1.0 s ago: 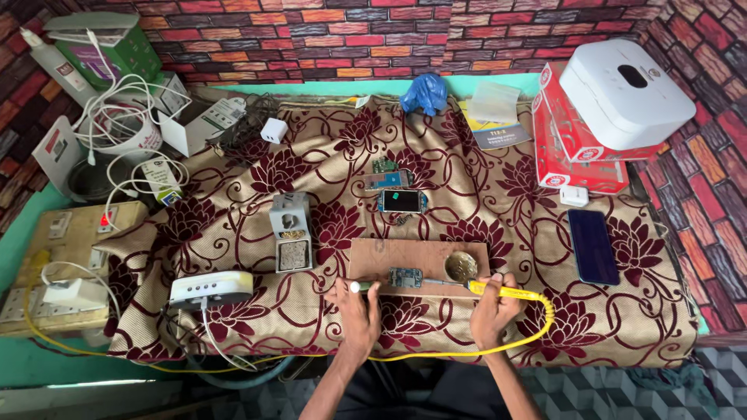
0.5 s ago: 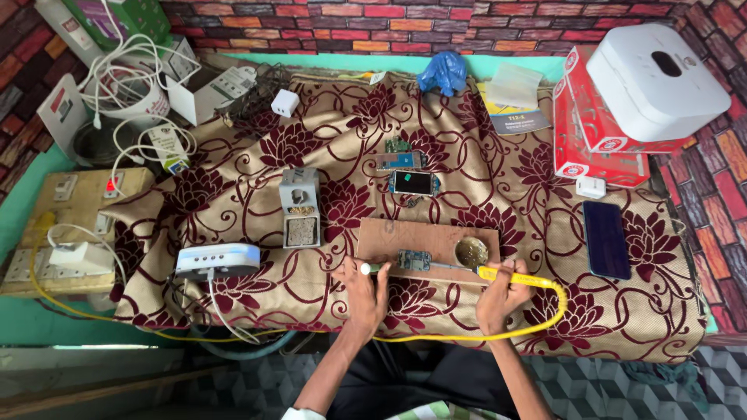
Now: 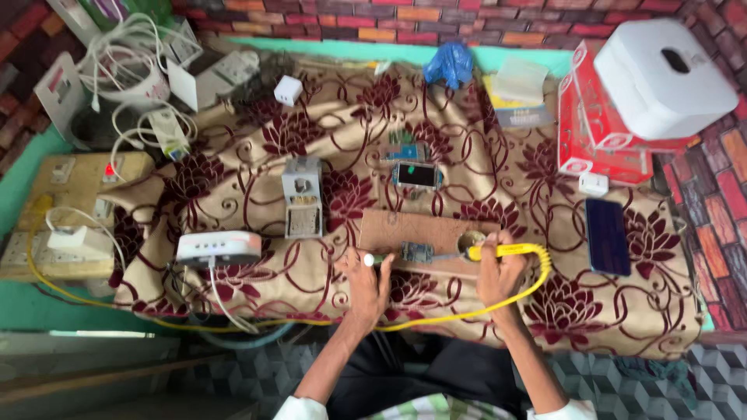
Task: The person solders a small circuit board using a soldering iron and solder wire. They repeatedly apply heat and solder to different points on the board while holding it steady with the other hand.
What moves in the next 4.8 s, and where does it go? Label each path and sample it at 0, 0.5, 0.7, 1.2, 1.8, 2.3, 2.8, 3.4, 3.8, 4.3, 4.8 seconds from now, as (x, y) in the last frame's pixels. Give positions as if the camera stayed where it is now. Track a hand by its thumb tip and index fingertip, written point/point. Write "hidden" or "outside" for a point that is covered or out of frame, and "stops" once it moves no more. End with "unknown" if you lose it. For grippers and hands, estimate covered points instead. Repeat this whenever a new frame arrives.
yellow soldering iron: (479, 252) (459, 248) (458, 244) (455, 258) (467, 246) (464, 251) (470, 263) (499, 282) (494, 278) stops
green screwdriver with white cap: (375, 259) (376, 261) (384, 263) (386, 268) (387, 269) (386, 273) (375, 265) stops
right hand: (489, 243)/(488, 256) (446, 249)/(455, 249) (445, 249)/(453, 244) (450, 263)/(460, 257) (453, 252)/(464, 245) (453, 247)/(462, 249) (463, 260)/(472, 260) (518, 281)/(513, 287) (512, 277)/(508, 284) stops

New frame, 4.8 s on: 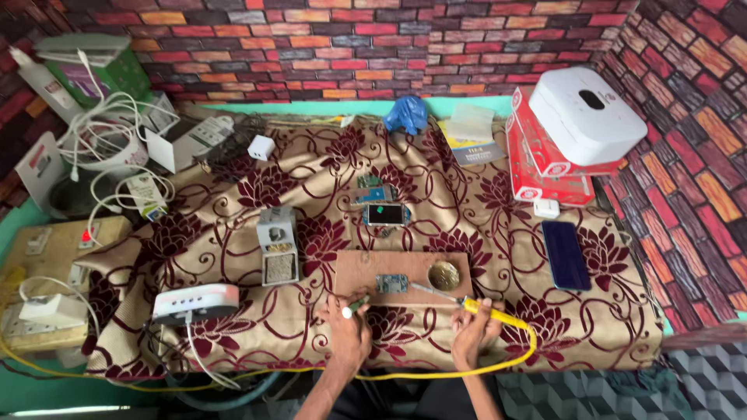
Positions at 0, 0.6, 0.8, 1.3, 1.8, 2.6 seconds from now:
yellow soldering iron: (470, 304) (478, 308) (474, 305) (467, 300) (463, 297) (420, 259)
right hand: (487, 301)/(480, 308) (499, 304)/(486, 305) (495, 304)/(483, 305) (484, 296)/(475, 303) (477, 289)/(474, 297) (405, 265)/(418, 256)

